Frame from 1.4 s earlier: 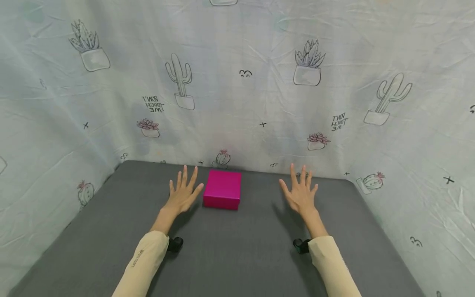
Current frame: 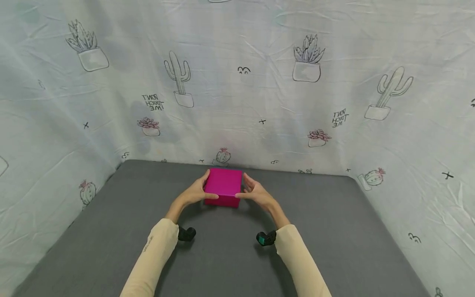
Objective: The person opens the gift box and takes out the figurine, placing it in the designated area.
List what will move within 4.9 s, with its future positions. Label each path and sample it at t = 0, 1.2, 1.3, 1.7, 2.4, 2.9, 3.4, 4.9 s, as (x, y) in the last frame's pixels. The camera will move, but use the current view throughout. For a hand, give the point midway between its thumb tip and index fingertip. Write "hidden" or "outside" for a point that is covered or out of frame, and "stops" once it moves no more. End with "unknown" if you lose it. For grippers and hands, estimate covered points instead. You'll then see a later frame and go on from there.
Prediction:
magenta gift box lid: (223, 184) (223, 181) (223, 180) (224, 175) (213, 172) (201, 170) (192, 173) (177, 175)
left hand: (210, 183) (210, 182) (210, 180) (210, 175) (199, 173) (187, 171) (177, 174) (161, 177)
right hand: (238, 184) (234, 183) (235, 181) (235, 176) (225, 173) (213, 171) (203, 173) (186, 174)

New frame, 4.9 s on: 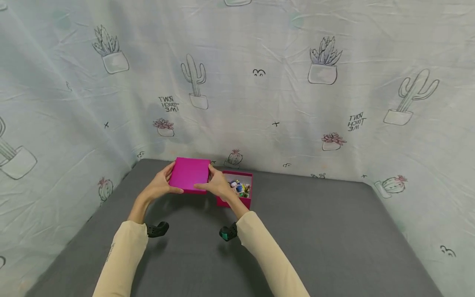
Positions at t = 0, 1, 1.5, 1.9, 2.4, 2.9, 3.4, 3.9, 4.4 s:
magenta gift box lid: (190, 175) (189, 176) (185, 174) (182, 172) (179, 176) (182, 173) (183, 174) (182, 175) (179, 182)
left hand: (175, 176) (172, 167) (164, 160) (162, 163) (158, 173) (161, 172) (163, 181) (161, 184) (160, 189)
right hand: (199, 174) (201, 168) (197, 164) (196, 163) (194, 168) (194, 174) (194, 175) (190, 182) (187, 189)

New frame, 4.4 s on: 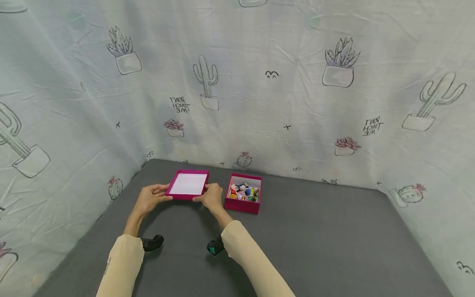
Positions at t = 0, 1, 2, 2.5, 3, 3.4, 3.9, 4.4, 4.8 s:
left hand: (168, 193) (170, 196) (197, 179) (223, 188) (225, 193) stops
right hand: (196, 193) (197, 197) (239, 181) (254, 186) (254, 192) stops

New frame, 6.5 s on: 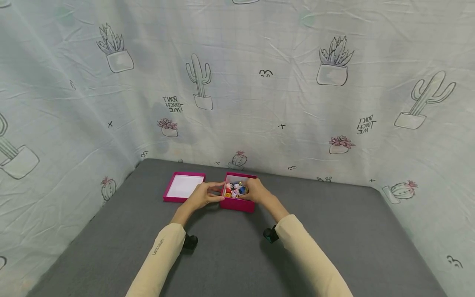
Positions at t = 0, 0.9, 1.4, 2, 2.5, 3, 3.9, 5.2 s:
blue and yellow figurine: (242, 191) (243, 194) (240, 193) (240, 189) (242, 192) (260, 188) (279, 192) (273, 197)
right hand: (238, 195) (238, 195) (235, 194) (234, 190) (238, 192) (254, 188) (274, 190) (270, 196)

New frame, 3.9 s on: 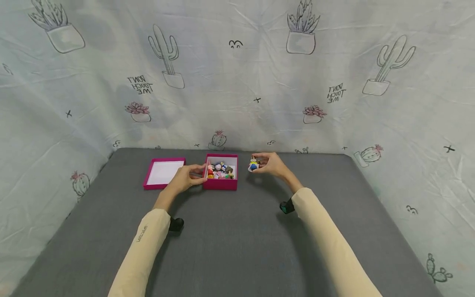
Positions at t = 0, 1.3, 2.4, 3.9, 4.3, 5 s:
right hand: (250, 163) (247, 169) (250, 171) (264, 154) (258, 154) (252, 154)

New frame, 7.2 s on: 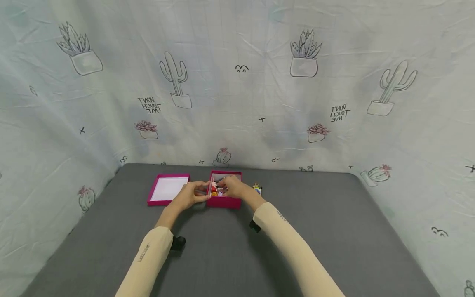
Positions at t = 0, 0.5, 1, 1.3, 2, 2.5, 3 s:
pink and white figurine: (222, 193) (221, 192) (221, 188) (223, 183) (224, 182) (224, 179) (228, 176)
right hand: (216, 192) (216, 195) (216, 192) (217, 186) (217, 185) (217, 182) (223, 179)

